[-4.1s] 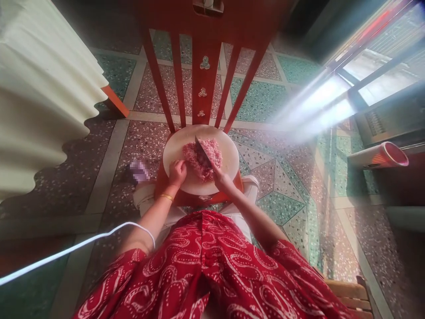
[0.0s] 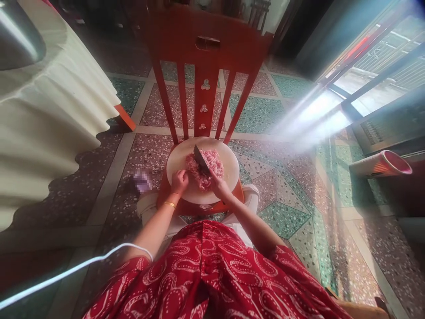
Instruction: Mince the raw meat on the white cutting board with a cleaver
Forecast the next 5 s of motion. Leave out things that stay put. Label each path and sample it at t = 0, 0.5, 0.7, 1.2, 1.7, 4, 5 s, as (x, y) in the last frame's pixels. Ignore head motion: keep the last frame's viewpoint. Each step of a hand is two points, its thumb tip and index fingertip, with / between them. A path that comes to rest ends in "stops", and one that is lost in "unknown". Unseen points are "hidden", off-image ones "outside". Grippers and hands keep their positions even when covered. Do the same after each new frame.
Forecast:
steel cleaver with dark handle: hidden (203, 162) (209, 122) (211, 120) (202, 143) (218, 155) hidden
left hand: (185, 173)/(188, 173) (185, 172)/(188, 171) (185, 171)/(188, 170) (184, 171)/(188, 170) (184, 171)/(187, 171) (206, 172)/(212, 164) (206, 181)/(208, 170)

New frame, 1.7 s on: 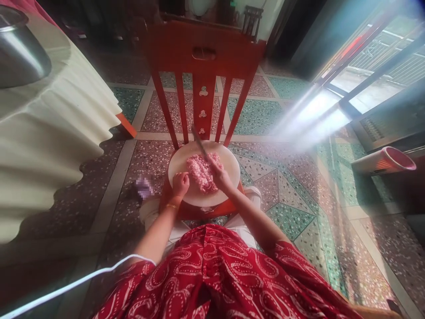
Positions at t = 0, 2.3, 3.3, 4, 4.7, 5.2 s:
steel cleaver with dark handle: (203, 148) (218, 159) hidden (212, 156) (217, 155) (205, 167)
left hand: (186, 176)/(189, 175) (207, 176)/(213, 168) (208, 185)/(209, 174) (220, 186)/(222, 183) (204, 170)/(205, 169) (187, 175)/(190, 173)
right hand: (213, 169)/(211, 158) (224, 173)/(219, 173) unknown

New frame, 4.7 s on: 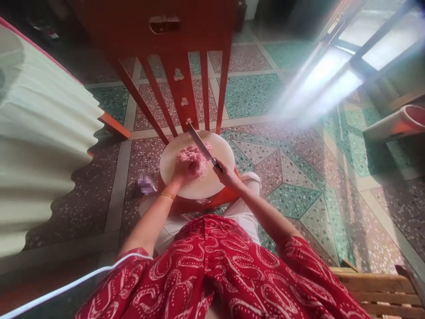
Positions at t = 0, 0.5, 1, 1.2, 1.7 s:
steel cleaver with dark handle: (202, 145) (192, 160) (188, 163) (182, 128) (186, 120)
left hand: (192, 162)/(194, 161) (176, 170)/(179, 167) stops
right hand: (215, 166)/(212, 157) (207, 177)/(204, 165) (203, 178)/(199, 167) (205, 169)/(202, 152) (209, 166)/(206, 148)

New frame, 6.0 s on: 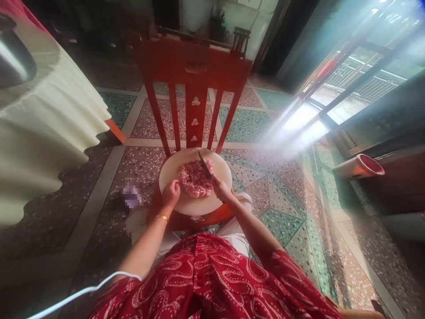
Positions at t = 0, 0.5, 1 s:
steel cleaver with dark handle: (206, 167) (209, 167) (219, 124)
right hand: (213, 177)/(212, 168) (215, 178)/(214, 174) (227, 163)/(226, 151)

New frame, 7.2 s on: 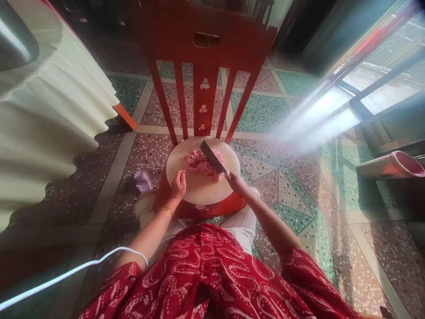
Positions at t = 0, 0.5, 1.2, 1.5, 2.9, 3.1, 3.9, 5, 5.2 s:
steel cleaver with dark handle: (214, 159) (227, 90) (194, 161) (192, 128) (188, 167) (197, 180) (193, 177) (202, 164) (203, 139)
left hand: (183, 174)/(185, 173) (185, 175)/(187, 174) (185, 176)/(187, 175) (183, 176)/(186, 175) (176, 179)/(179, 179) (177, 180)/(180, 180) stops
right hand: (225, 177)/(226, 182) (224, 167)/(227, 147) (208, 178)/(206, 164) (206, 174)/(204, 159) (204, 195)/(201, 181) (211, 201)/(207, 188) (208, 197)/(204, 185) (213, 184)/(210, 172) (213, 175)/(212, 162)

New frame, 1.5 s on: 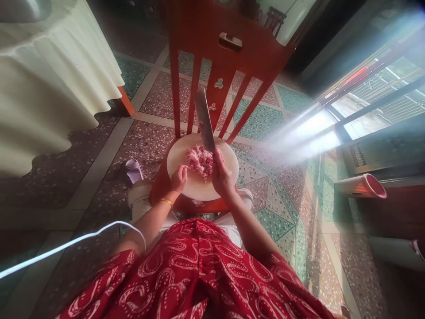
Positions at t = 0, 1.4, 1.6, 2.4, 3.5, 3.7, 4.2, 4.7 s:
steel cleaver with dark handle: (206, 122) (193, 160) (199, 174) (196, 171) (208, 159) (213, 135) (224, 156) (233, 154)
pile of pink minced raw meat: (201, 162) (201, 162) (201, 162) (201, 162) (201, 162) (201, 162) (201, 162) (219, 163)
left hand: (185, 169)/(187, 169) (177, 171)/(180, 171) (178, 172)/(181, 172) (179, 172)/(181, 173) (180, 172)/(182, 173) (181, 173)/(183, 173) (184, 152)/(185, 151) (213, 164)/(213, 160)
right hand: (212, 169)/(212, 154) (206, 189)/(204, 175) (212, 196)/(208, 184) (209, 192)/(206, 180) (217, 180)/(214, 168) (218, 171)/(218, 158) (231, 181)/(230, 172) (236, 183)/(235, 173)

